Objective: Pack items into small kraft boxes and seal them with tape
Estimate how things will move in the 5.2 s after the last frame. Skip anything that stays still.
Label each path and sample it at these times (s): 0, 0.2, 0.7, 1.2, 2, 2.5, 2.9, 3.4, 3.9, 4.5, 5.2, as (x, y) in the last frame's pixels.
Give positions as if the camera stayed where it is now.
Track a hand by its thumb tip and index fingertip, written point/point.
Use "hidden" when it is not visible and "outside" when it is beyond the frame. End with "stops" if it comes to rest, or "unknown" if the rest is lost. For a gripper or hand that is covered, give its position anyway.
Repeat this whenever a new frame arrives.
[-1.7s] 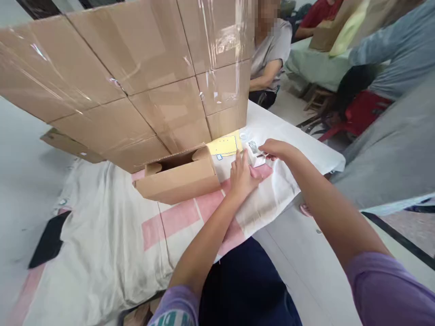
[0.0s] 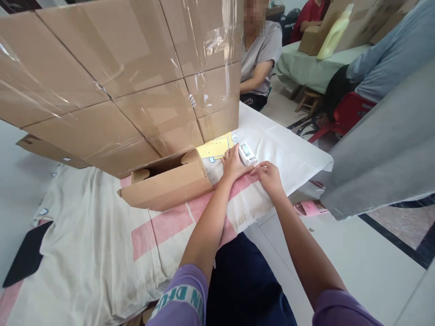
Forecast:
small kraft box: (167, 183) (167, 183) (179, 183) (173, 185) (175, 184) (177, 184) (176, 186) (152, 180) stops
piece of clear tape: (254, 169) (257, 173) (191, 179) (177, 169) (179, 163) (185, 161) (179, 158) (170, 155) (161, 151) stops
small white sticker: (211, 160) (211, 160) (211, 160) hidden hidden hidden hidden (212, 158) (198, 173) (195, 180) (191, 180)
left hand: (253, 167)/(240, 143) (251, 173)/(244, 149) (141, 179)/(147, 166) (167, 202)/(158, 185) (167, 202)/(159, 185) (167, 201)/(158, 185) (162, 199)/(153, 182) (211, 198)/(216, 196) (202, 184)/(200, 180) (197, 184)/(200, 184) (191, 181)/(196, 186)
right hand: (255, 169)/(257, 170) (258, 168)/(262, 171) (196, 179)/(199, 166) (180, 163)/(181, 154) (183, 164)/(180, 146) (183, 164)/(187, 147) (212, 150)/(206, 145) (214, 160)/(210, 159) (197, 173)/(201, 172) (192, 178)/(197, 180) (194, 184)/(194, 184)

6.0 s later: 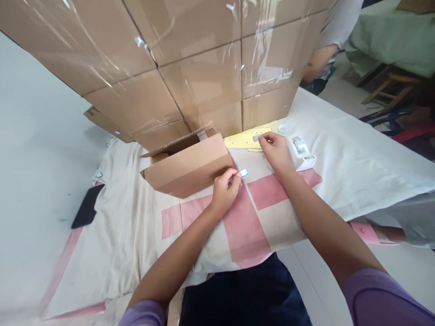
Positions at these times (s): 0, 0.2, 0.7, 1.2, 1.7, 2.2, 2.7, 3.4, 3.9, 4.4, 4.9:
small kraft box: (188, 165) (188, 165) (188, 165) (200, 162) (199, 163) (198, 162) (199, 159) (203, 159) (207, 160) (206, 160) (200, 159)
small white sticker: (256, 138) (268, 133) (269, 131) (254, 138) (251, 139) (247, 143) (239, 147) (232, 153) (233, 153) (235, 155) hidden
blue-edged label slip: (243, 172) (263, 153) hidden hidden hidden hidden hidden (260, 146) stops
left hand: (240, 173)/(240, 182) (260, 153)/(260, 160) (264, 147)/(257, 147) (199, 136)/(200, 130) (204, 139)/(205, 132) (206, 139)/(207, 138) (220, 164)/(215, 143) (220, 165)/(214, 142) (220, 166)/(216, 142) (222, 165)/(214, 144) (223, 162)/(216, 136)
right hand: (260, 139)/(258, 143) (273, 134)/(268, 137) (272, 130)/(267, 135) (257, 141)/(252, 141) (254, 142)/(249, 142) (250, 145)/(246, 146) (242, 149)/(238, 150) (236, 159)/(229, 158) (236, 159)/(228, 154) (235, 164)/(227, 165) (224, 170)/(231, 138)

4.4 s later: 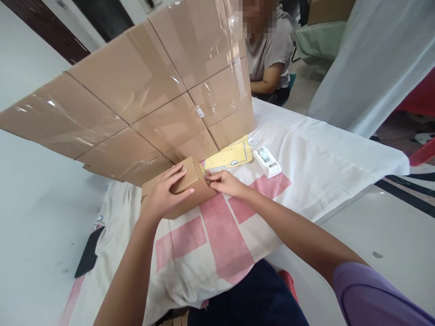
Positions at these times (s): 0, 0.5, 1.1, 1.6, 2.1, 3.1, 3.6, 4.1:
small kraft box: (181, 188) (178, 187) (176, 213) (166, 245) (189, 246) (294, 264) (271, 145) (262, 99)
small white sticker: (207, 177) hidden hidden hidden hidden hidden hidden (261, 105)
left hand: (194, 190)/(187, 172) (196, 187)/(187, 165) (193, 228)/(190, 193) (199, 258)/(191, 221) (212, 226)/(204, 215) outside/(372, 269) (279, 230)/(286, 208) (261, 218)/(263, 202)
right hand: (208, 185)/(202, 188) (201, 193)/(204, 162) (202, 225)/(211, 174) (203, 260)/(210, 203) (223, 226)/(222, 216) (333, 294)/(392, 238) unknown

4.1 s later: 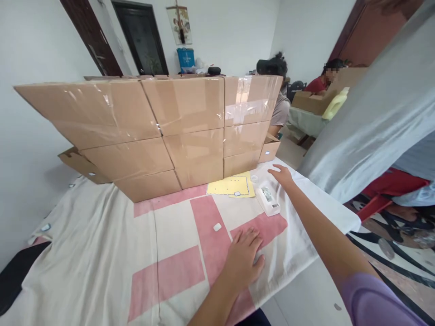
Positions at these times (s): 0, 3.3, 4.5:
small kraft box: hidden (153, 208) (165, 210)
left hand: (264, 256)/(265, 239) (125, 248)/(140, 241) (139, 246)/(141, 240)
right hand: (269, 169)/(272, 164) outside/(145, 270) (221, 234)/(220, 221)

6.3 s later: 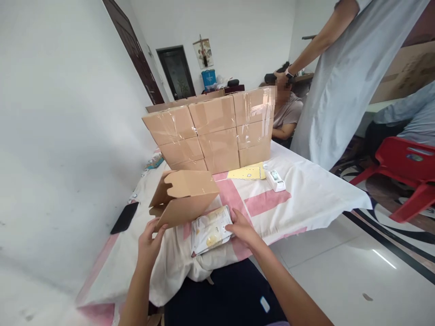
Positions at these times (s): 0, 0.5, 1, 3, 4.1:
small kraft box: (184, 197) (197, 215) (200, 214) (205, 205) (205, 204)
white and yellow pouches: hidden (251, 250) (199, 220) hidden hidden
left hand: (164, 225)/(165, 221) (183, 243)/(189, 242) (185, 240)/(193, 236) (205, 212)/(200, 197) (203, 211)/(199, 198)

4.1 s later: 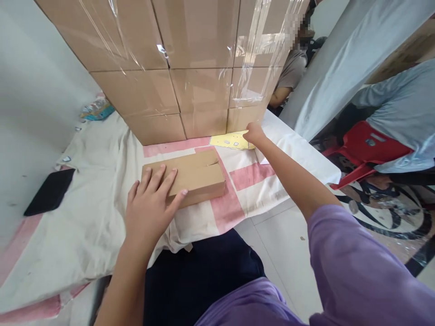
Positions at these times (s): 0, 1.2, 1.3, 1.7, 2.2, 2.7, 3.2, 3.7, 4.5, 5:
right hand: (244, 138)/(244, 132) (267, 149)/(272, 148) (266, 149)/(271, 148) (268, 150)/(271, 150) (267, 154)/(273, 156) (266, 163)/(274, 167) (269, 168)/(275, 170) (266, 158)/(273, 164) (270, 159)/(271, 163) (266, 159)/(270, 166)

